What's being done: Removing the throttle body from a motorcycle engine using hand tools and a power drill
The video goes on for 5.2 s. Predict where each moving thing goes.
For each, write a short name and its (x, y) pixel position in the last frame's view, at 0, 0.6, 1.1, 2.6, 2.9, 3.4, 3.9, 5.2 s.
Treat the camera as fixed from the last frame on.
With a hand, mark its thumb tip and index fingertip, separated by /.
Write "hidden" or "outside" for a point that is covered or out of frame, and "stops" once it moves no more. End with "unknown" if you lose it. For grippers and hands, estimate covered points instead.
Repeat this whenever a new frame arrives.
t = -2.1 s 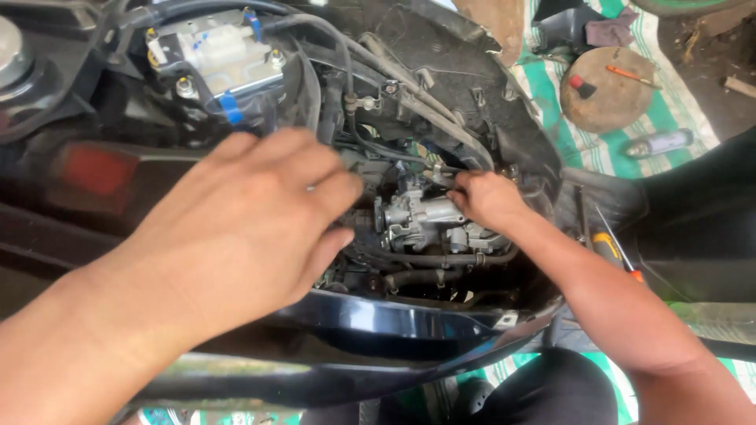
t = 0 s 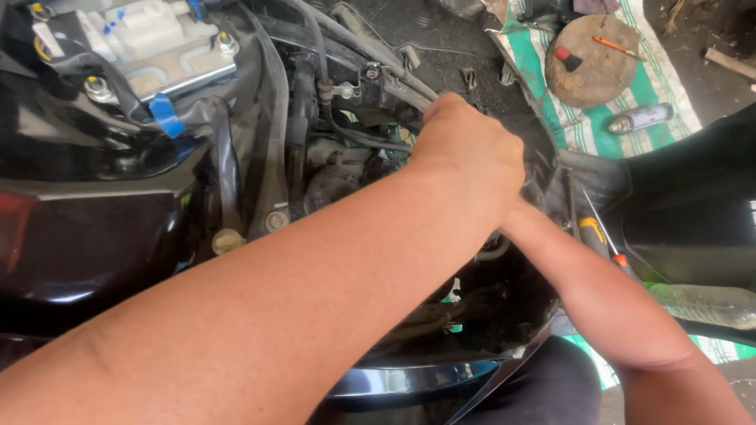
silver throttle body with intake pipe: (438, 217) (438, 217) (438, 217) (438, 217) (438, 217) (438, 217) (440, 206) (419, 228)
long silver bolts: hidden hidden hidden (523, 209) (586, 215) (618, 276) hidden hidden
left hand: (481, 185)/(471, 194) (459, 182)/(460, 167) (477, 197)/(480, 188) (484, 145)/(477, 151) (462, 165)/(448, 164) (471, 226)/(451, 209) (439, 193)/(430, 195) (411, 230)/(385, 195)
right hand: (472, 197)/(478, 199) (473, 218)/(475, 218) (455, 173)/(457, 169) (545, 183)/(528, 188) (607, 192)/(581, 194) (629, 283)/(635, 268) (588, 295)/(591, 286) (459, 238)/(464, 234)

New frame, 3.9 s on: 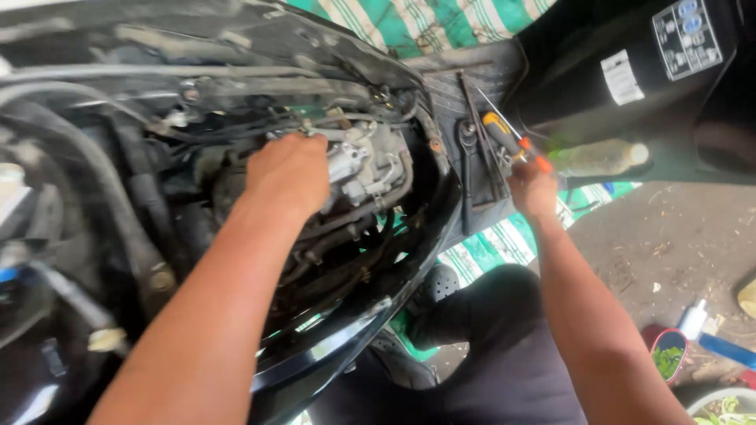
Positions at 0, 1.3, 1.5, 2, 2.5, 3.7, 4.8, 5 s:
silver throttle body with intake pipe: (338, 163) (339, 180) (342, 182) (342, 174) (343, 161) (370, 181) (421, 174) (431, 163)
left hand: (323, 161)/(321, 159) (326, 191)/(293, 164) (319, 186)/(296, 167) (319, 181)/(299, 163) (321, 168)/(299, 153) (369, 179)/(383, 183) (365, 123)/(407, 151) (390, 130)/(411, 143)
right hand: (511, 176)/(513, 167) (373, 179)/(378, 172) (374, 179)/(374, 165) (369, 166)/(374, 152) (378, 142)/(381, 133) (452, 129)/(427, 103) (402, 153)/(436, 120) (415, 151)/(448, 124)

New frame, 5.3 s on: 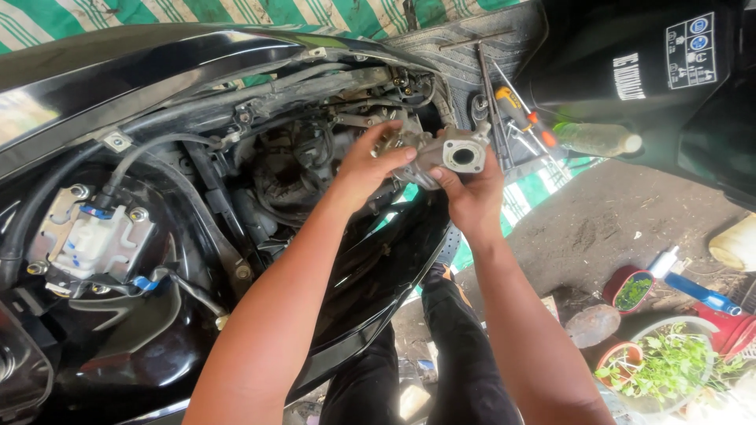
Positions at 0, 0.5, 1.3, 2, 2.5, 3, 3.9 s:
silver throttle body with intake pipe: (435, 157) (422, 141) (430, 149) (428, 148) (436, 148) (419, 153) (420, 159)
left hand: (421, 155)/(402, 124) (412, 135)/(389, 132) (393, 122)/(396, 140) (401, 134)/(396, 141) (407, 135)/(403, 133) (398, 136)/(405, 143) (405, 139)/(401, 154)
right hand: (425, 168)/(451, 134) (421, 140)/(441, 111) (432, 145)/(450, 128) (425, 149)/(445, 130) (435, 150)/(455, 123) (403, 172)/(445, 151) (387, 232)/(441, 167)

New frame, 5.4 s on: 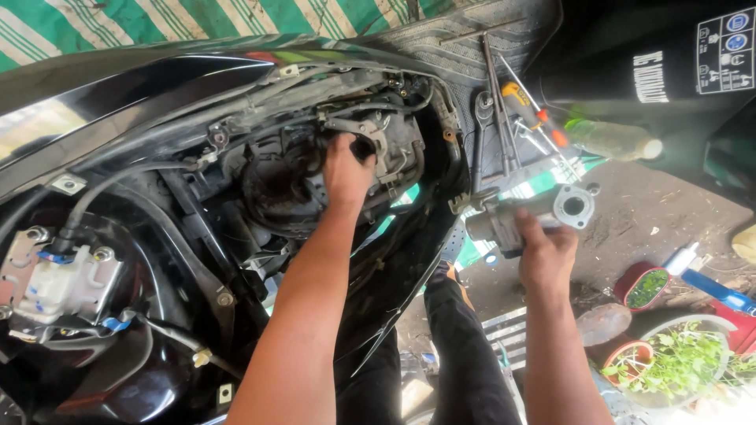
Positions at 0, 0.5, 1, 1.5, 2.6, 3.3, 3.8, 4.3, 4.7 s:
silver throttle body with intake pipe: (526, 216) (524, 142) (516, 137) (517, 124) stops
black oval insulator gasket: (361, 148) (365, 147) (364, 148) (363, 146) (431, 211) (426, 193) (438, 200) (448, 198) (451, 194)
left hand: (374, 159)/(353, 140) (373, 161)/(358, 138) (370, 161)/(357, 141) (370, 160)/(355, 138) (397, 225)/(430, 161) (398, 222)/(421, 148) (420, 224)/(428, 153) (447, 214)/(441, 195) (461, 210)/(444, 183)
right hand: (522, 212)/(529, 201) (506, 144)/(521, 136) (509, 163)/(514, 144) (506, 118)/(528, 129) (711, 318)/(687, 328) unknown

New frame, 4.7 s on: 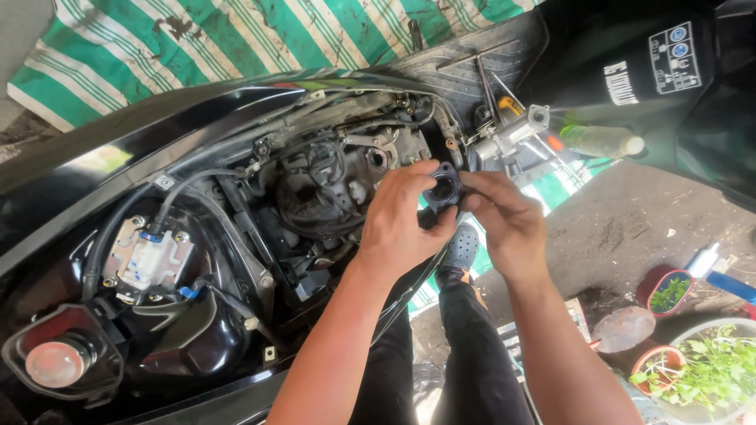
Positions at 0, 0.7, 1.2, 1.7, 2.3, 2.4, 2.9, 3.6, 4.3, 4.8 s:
black oval insulator gasket: (443, 189) (396, 292) (491, 381) outside outside outside outside outside hidden hidden
left hand: (453, 202)/(436, 180) (405, 303)/(390, 276) (503, 388)/(495, 367) outside outside outside outside outside unknown
right hand: (474, 197)/(466, 182) (483, 307)/(475, 290) (553, 393)/(543, 370) outside outside outside outside outside outside outside

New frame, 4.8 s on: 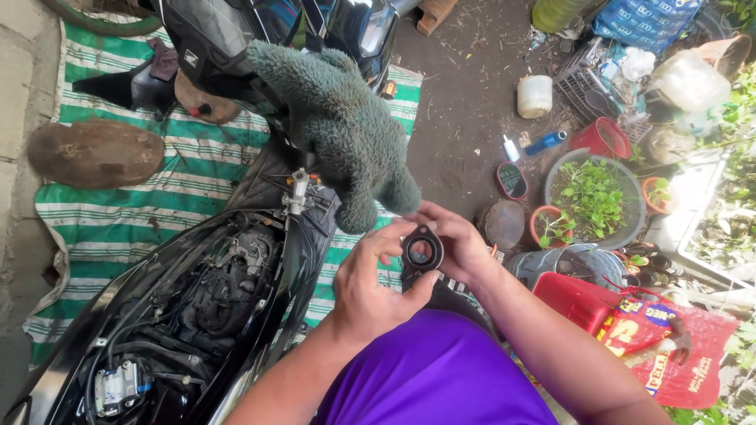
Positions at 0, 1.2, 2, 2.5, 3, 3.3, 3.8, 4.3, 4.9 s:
black oval insulator gasket: (421, 251) (421, 263) (410, 253) (410, 246) (396, 238) (398, 228) (402, 237) (393, 226) (396, 247)
fluffy grey-green towel: (348, 132) (355, 141) (364, 150) (354, 144) (367, 141) (368, 137) (359, 141) (362, 133) (364, 133)
left hand: (440, 270)/(401, 259) (424, 253)/(403, 243) (419, 271)/(412, 228) (394, 237)/(414, 223) (374, 242)/(392, 208) (377, 234)/(394, 201) (387, 239)/(398, 210) (401, 246)/(393, 207) (417, 265)/(390, 235)
right hand: (425, 230)/(404, 208) (422, 272)/(406, 248) (426, 283)/(418, 260) (440, 257)/(421, 254) (474, 209)/(445, 194) (477, 230)/(450, 218) (407, 249)/(413, 221) (395, 233)/(398, 206) (403, 237)/(411, 215)

